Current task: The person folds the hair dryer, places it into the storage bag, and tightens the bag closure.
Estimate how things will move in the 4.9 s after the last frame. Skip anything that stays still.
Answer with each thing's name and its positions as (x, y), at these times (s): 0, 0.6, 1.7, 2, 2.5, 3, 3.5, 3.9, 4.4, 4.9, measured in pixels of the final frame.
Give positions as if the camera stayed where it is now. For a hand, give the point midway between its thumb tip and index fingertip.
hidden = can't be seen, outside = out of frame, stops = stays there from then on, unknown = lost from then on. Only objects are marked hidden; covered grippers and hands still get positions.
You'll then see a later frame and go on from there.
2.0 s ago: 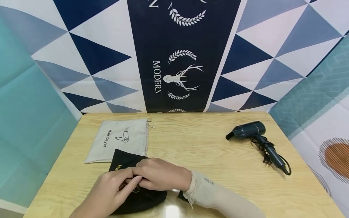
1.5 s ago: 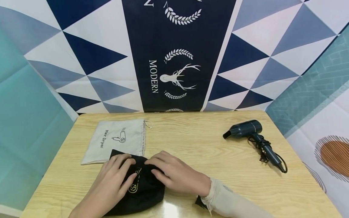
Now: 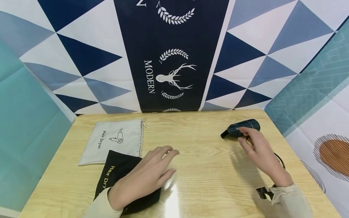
dark teal folding hair dryer: (248, 129) (248, 129) (248, 129) (248, 129) (255, 135) stops
left hand: (184, 161) (218, 157) (254, 146) (253, 137) (248, 130) stops
right hand: (244, 134) (259, 132) (265, 141) (265, 142) (266, 143) stops

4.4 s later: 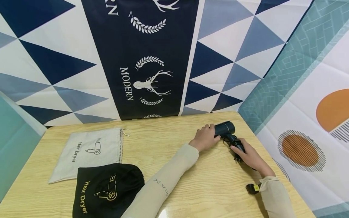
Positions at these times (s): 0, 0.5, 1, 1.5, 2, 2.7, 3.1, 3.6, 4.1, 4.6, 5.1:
dark teal folding hair dryer: (228, 134) (229, 134) (231, 129) (209, 123) (177, 128) (151, 141) (147, 144) (144, 148) (142, 145) stops
left hand: (223, 131) (223, 131) (226, 123) (206, 117) (175, 121) (146, 133) (141, 137) (142, 135) (138, 133) (134, 132) (133, 131)
right hand: (239, 142) (240, 143) (243, 138) (225, 133) (195, 135) (176, 149) (171, 153) (166, 155) (167, 151) stops

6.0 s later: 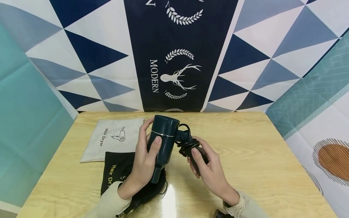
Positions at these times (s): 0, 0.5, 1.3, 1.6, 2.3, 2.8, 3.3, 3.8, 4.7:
dark teal folding hair dryer: (172, 142) (172, 144) (176, 153) (175, 153) (172, 153) (168, 149) (166, 150) (166, 156) (181, 154)
left hand: (163, 128) (162, 127) (170, 131) (172, 132) (166, 133) (158, 129) (157, 130) (158, 135) (172, 141)
right hand: (196, 144) (196, 142) (195, 150) (195, 149) (192, 146) (187, 141) (185, 137) (182, 143) (200, 165)

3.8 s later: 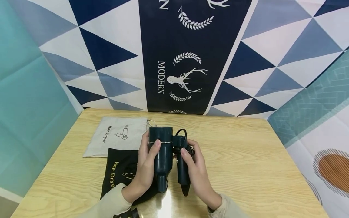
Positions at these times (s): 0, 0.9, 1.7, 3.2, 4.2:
dark teal folding hair dryer: (170, 155) (185, 155) (190, 158) (190, 159) (185, 153)
left hand: (164, 134) (177, 141) (152, 134) (146, 130) (142, 128)
right hand: (187, 144) (203, 166) (210, 168) (210, 169) (206, 161)

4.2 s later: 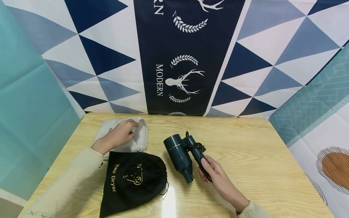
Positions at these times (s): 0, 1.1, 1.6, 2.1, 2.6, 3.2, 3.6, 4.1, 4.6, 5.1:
dark teal folding hair dryer: (184, 154) (164, 144) (157, 142) (156, 141) (155, 143) (155, 140) (155, 139) (155, 140) (150, 140) (148, 137)
light gray drawstring bag: (123, 136) (125, 133) (123, 131) (124, 131) (125, 132) (127, 130) (125, 129) (128, 131) (128, 134) (132, 135)
left hand: (142, 130) (148, 125) (149, 125) (155, 128) (160, 128) (160, 132) (160, 132) (163, 135) (154, 126) (156, 117)
right hand: (205, 162) (183, 146) (172, 141) (166, 138) (159, 136) (160, 130) (157, 132) (155, 133) (149, 134) (149, 136)

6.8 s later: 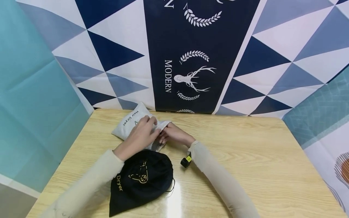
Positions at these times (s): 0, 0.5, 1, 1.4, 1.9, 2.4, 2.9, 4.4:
black drawstring bag with gold print: (139, 177) (139, 177) (137, 189) stops
left hand: (164, 127) (155, 158) (159, 158) (156, 158) (156, 155) (151, 154) (142, 148) (153, 161)
right hand: (163, 130) (178, 130) (177, 134) (178, 135) (185, 122) (187, 121) (179, 128) (176, 116)

